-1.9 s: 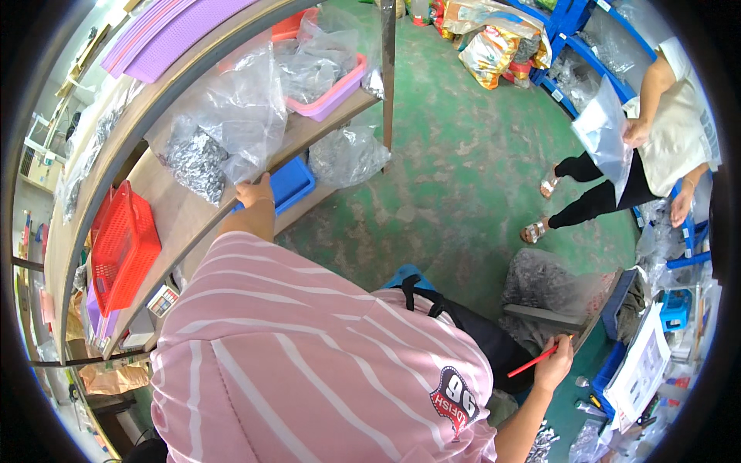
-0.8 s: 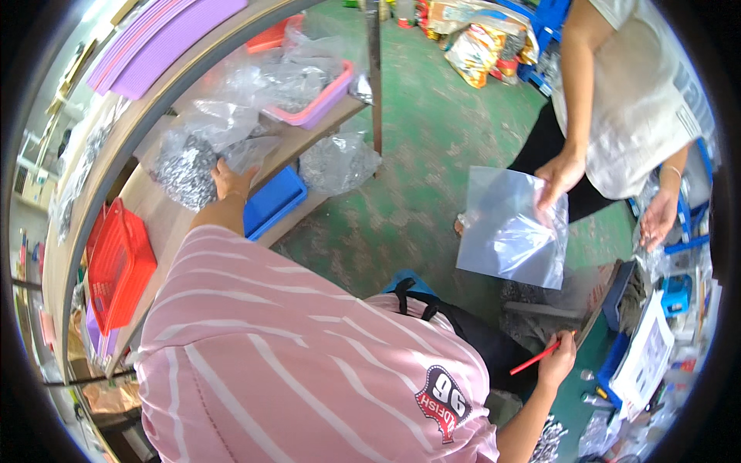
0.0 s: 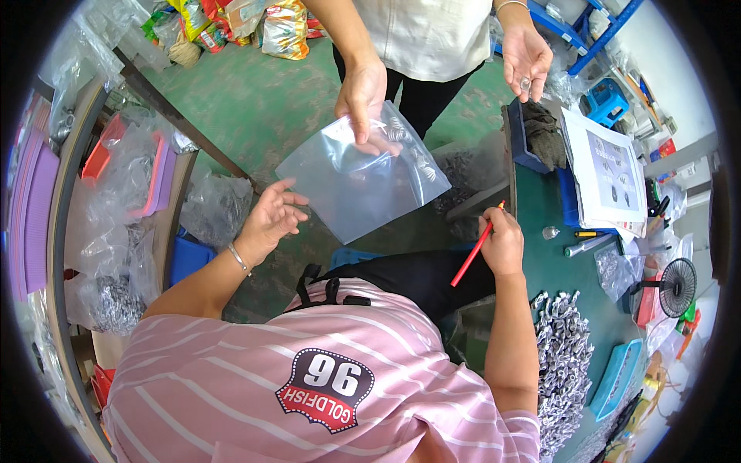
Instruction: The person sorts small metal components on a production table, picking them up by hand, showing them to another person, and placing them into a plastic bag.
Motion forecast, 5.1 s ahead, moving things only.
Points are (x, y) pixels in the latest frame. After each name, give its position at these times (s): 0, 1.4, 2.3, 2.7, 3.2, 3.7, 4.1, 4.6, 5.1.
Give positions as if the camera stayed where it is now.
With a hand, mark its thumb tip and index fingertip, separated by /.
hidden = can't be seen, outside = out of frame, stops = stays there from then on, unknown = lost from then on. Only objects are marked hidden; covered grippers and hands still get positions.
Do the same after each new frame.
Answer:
red pencil: (476, 248) (501, 249) (552, 366) (555, 397) (536, 328) (541, 333) (559, 318) (573, 317) (589, 358)
flat clear plastic bag: (364, 174) (404, 188) (487, 275) (482, 271) (523, 248) (512, 255) (528, 274) (547, 283) (562, 306)
handful of ribbed silver rings: (415, 156) (441, 205) (502, 291) (498, 277) (504, 274) (512, 296) (514, 290) (499, 288) (506, 301)
left hand: (295, 214)/(292, 181) (364, 204)/(383, 195) (457, 253)/(456, 257) (462, 259)/(460, 261) (542, 225)/(540, 239) (504, 225)/(507, 224) (492, 232)/(500, 236) (502, 245)/(514, 254) (517, 255)/(527, 273)
right hand: (484, 219)/(489, 220) (473, 214)/(480, 207) (571, 331)/(575, 331) (570, 361)/(574, 360) (543, 288)/(542, 282) (540, 292)/(551, 290) (568, 309)/(577, 299) (589, 303)/(600, 303) (610, 322)/(617, 333)

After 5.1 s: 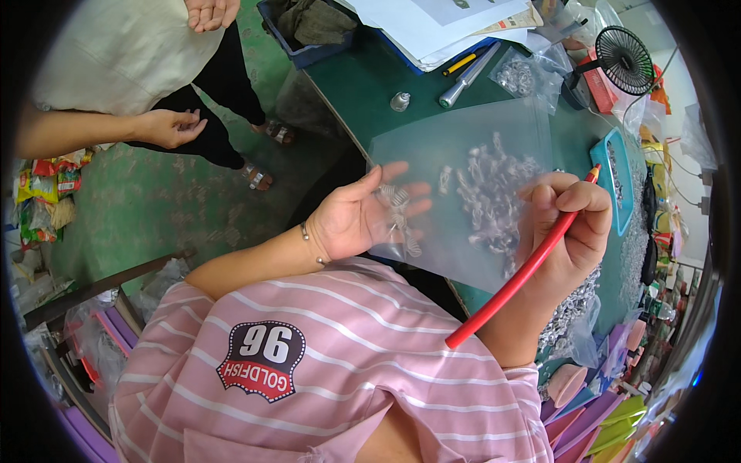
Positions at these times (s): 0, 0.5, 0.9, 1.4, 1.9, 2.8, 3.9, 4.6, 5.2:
red pencil: (531, 262) (579, 267) (572, 218) (447, 267) (448, 265) (466, 275) (453, 271) (452, 268) (458, 275)
flat clear plastic bag: (461, 191) (498, 196) (515, 181) (479, 174) stops
handful of ribbed silver rings: (398, 218) (393, 223) (401, 211) (415, 203) (418, 201) (416, 218) (408, 214) (411, 215) (414, 218)
ribbed silver ring: hidden hidden hidden (418, 219) (430, 215) (446, 222) (439, 223) (441, 223) (445, 228)
left hand: (373, 162)/(406, 166) (392, 175)/(426, 190) (389, 166)/(428, 175) (397, 158)/(439, 171) (399, 166)/(438, 172) (438, 221)/(439, 218) (430, 225)/(431, 214) (430, 224)/(436, 216) (434, 236)/(440, 218)
right hand: (542, 190)/(564, 202) (580, 191)/(602, 197) (583, 203)/(590, 203) (425, 237)/(452, 236) (431, 227)/(452, 227) (449, 234)/(473, 235) (439, 233)/(463, 238) (440, 235)/(466, 237) (446, 240)/(471, 244)

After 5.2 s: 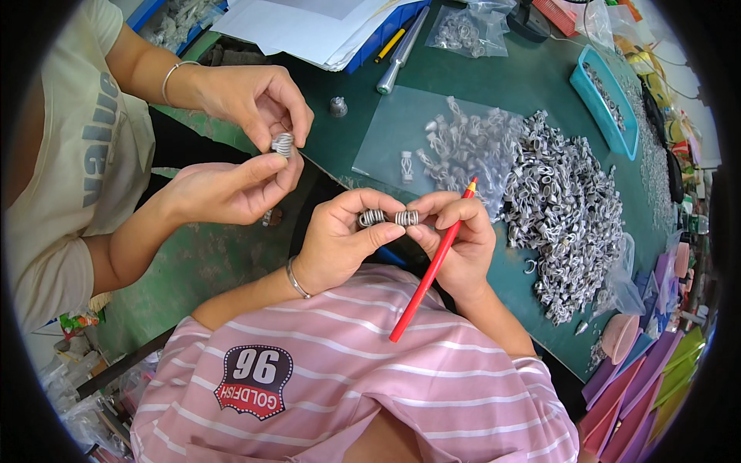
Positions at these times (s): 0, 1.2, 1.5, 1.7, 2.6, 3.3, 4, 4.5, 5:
red pencil: (435, 262) (420, 262) (424, 258) (431, 256) (439, 257) (558, 313) (565, 317) (506, 274) (511, 234)
flat clear plastic bag: (438, 148) (438, 148) (438, 148) (438, 148) (438, 148) (438, 148) (438, 148) (430, 169) (422, 164)
handful of ribbed silver rings: (372, 218) (387, 205) (381, 203) (383, 203) (385, 209) (474, 101) hidden hidden hidden
ribbed silver ring: (406, 218) (389, 228) (397, 225) (408, 223) (422, 216) (548, 274) (540, 269) (490, 226) (482, 169)
left hand: (399, 229)/(400, 208) (338, 166)/(404, 168) (334, 165)/(400, 165) (336, 165)/(403, 166) (340, 168)/(406, 171) (481, 73)/(494, 79) (501, 81)/(499, 69) (422, 124)/(419, 110) (405, 94)/(408, 92)
right hand: (413, 229)/(439, 226) (390, 241)/(416, 228) (394, 238)/(419, 227) (404, 232)/(432, 223) (420, 222)/(446, 217) (575, 271)/(568, 272) (576, 274)/(567, 273) (495, 228)/(506, 233) (486, 201)/(510, 175)

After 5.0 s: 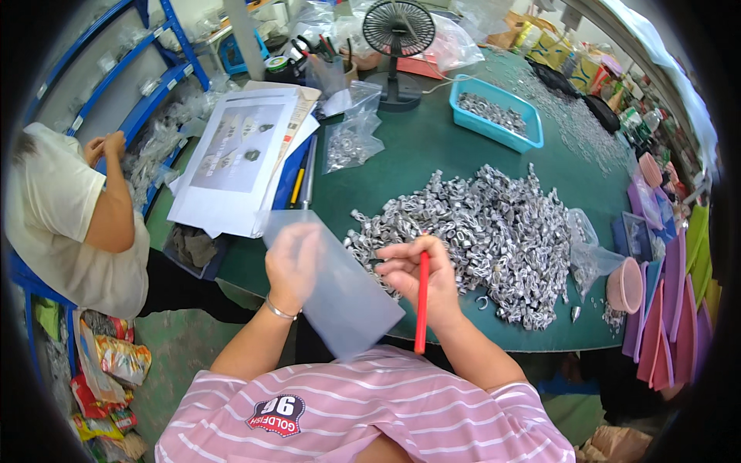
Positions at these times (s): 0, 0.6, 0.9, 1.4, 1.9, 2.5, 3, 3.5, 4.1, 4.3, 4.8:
red pencil: (423, 296) (411, 306) (411, 305) (442, 313) (476, 224) (428, 143) (477, 139) (468, 174) (472, 154) (476, 135) (444, 115)
flat clear plastic bag: (330, 284) (381, 284) (386, 258) (396, 285) (416, 194) (406, 141) (426, 134) (383, 238) (421, 187) (440, 167) (423, 150)
left hand: (310, 234)/(312, 230) (340, 230)/(338, 225) (361, 223)/(353, 211) (408, 277)/(414, 250) (409, 276)/(418, 252) outside (384, 270)/(389, 239) (338, 212)/(335, 217) (322, 237)/(315, 232) (356, 288)/(330, 250) (357, 305)/(344, 268)
right hand: (388, 285)/(405, 254) (387, 331)/(401, 265) (399, 292)/(410, 267) (412, 283)/(428, 282) (456, 180)/(452, 191) (441, 144)/(438, 143) (470, 128)/(468, 132) (423, 159)/(417, 166) (446, 148)/(444, 150) (464, 137)/(464, 142) (449, 130)/(449, 135)

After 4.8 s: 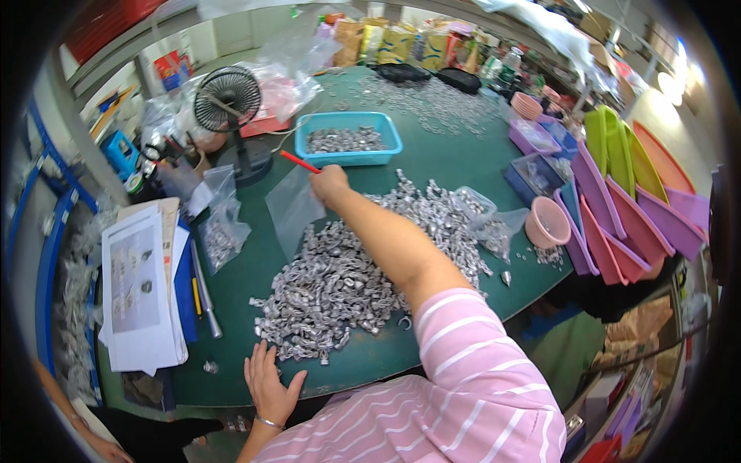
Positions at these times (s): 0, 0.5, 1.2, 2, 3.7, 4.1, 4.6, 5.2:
red pencil: (303, 163) (283, 195) (267, 197) (439, 351) (484, 280) (482, 293) (472, 298) (490, 297)
flat clear plastic bag: (296, 206) (277, 224) (272, 224) stops
left hand: (301, 375)/(272, 350) (300, 374)/(272, 350) (286, 370)/(270, 351) (281, 369)/(270, 353) (271, 376)/(263, 364) (272, 374)/(265, 362) (262, 376)/(256, 365) (275, 372)/(265, 362)
right hand: (312, 177)/(315, 180) (299, 194)/(304, 195) (276, 195)/(288, 194) (377, 316)/(397, 295) (427, 223)/(455, 204) (416, 261)/(460, 235) (421, 250)/(435, 228) (441, 288)/(454, 252)

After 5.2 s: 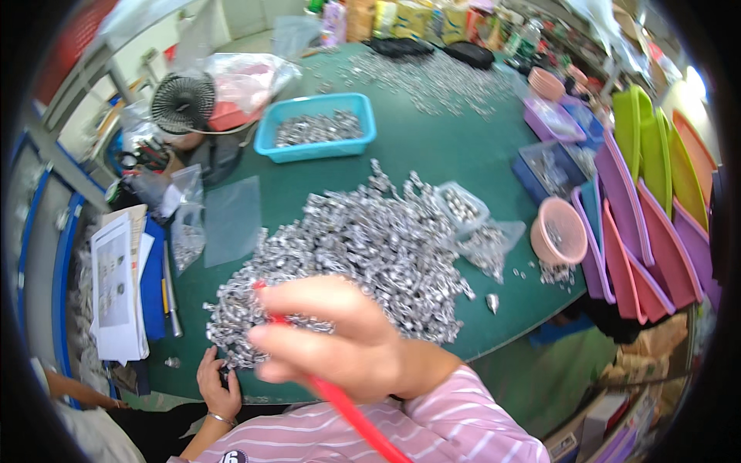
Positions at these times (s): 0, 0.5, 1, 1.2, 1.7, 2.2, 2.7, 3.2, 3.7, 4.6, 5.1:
red pencil: (336, 399) (378, 254) (341, 217) (261, 240) (186, 217) (166, 95) (199, 84) (216, 263) (233, 322) (221, 339) (186, 332)
left hand: (231, 375)/(221, 364) (236, 374)/(226, 364) (238, 373)/(230, 367) (234, 373)/(227, 368) (234, 374)/(227, 368) (242, 371)/(233, 364) (242, 370)/(233, 362) (235, 368)/(230, 363) (249, 371)/(227, 354) (224, 369)/(205, 354) (200, 353)/(188, 339)
right hand: (267, 369)/(268, 336) (327, 218)/(325, 197) (295, 249)/(288, 236) (276, 278)/(269, 264) (213, 262)/(215, 255) (169, 105)/(168, 111) (199, 92)/(200, 96) (205, 290)/(206, 284) (222, 316)/(214, 307) (211, 328)/(197, 323) (214, 338)/(183, 318)

